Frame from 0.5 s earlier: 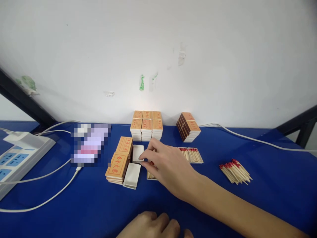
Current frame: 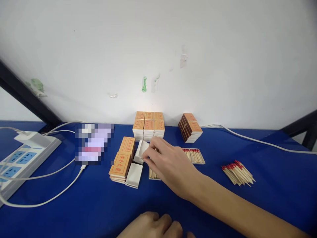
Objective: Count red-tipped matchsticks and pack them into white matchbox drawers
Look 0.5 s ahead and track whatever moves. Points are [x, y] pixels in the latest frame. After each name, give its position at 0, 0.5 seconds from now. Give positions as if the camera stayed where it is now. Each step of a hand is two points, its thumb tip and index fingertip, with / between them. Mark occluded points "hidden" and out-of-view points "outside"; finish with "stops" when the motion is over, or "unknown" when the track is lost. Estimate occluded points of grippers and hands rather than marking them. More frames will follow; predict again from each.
empty white matchbox drawer: [142, 149] [181, 179]
right hand: [149, 157]/[149, 161] [194, 191]/[189, 196]

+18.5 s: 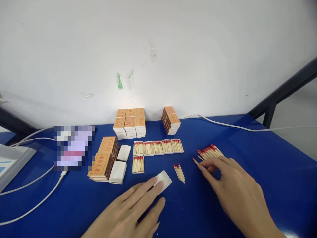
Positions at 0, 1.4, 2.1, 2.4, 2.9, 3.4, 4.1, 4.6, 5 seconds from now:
red-tipped matchstick: hidden hidden [200, 160] [198, 163] [187, 167] [187, 167] hidden hidden hidden
red-tipped matchstick: hidden hidden hidden hidden hidden [201, 157] [186, 168] hidden hidden
left hand: [154, 214]/[165, 199] [155, 210]/[163, 192] [152, 207]/[162, 188] stops
right hand: [201, 160]/[202, 168] [205, 157]/[203, 160] [198, 162]/[198, 165] [201, 161]/[202, 168] [195, 163]/[196, 170] [207, 157]/[207, 164] [193, 166]/[193, 173] [208, 153]/[209, 159] [207, 153]/[208, 162]

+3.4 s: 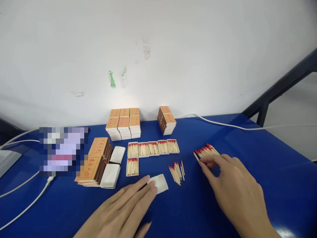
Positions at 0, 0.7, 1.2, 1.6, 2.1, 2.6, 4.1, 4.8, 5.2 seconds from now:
red-tipped matchstick: [197, 157] [182, 170] hidden hidden hidden hidden hidden hidden hidden
red-tipped matchstick: hidden hidden [199, 154] [196, 156] [188, 164] [182, 168] hidden hidden hidden
right hand: [202, 157]/[202, 164] [188, 167]/[189, 174] [204, 153]/[205, 159] [202, 154]/[204, 162] [189, 165]/[190, 168] [182, 168]/[183, 172] [189, 169]/[190, 173] [195, 165]/[194, 168] [202, 157]/[202, 165]

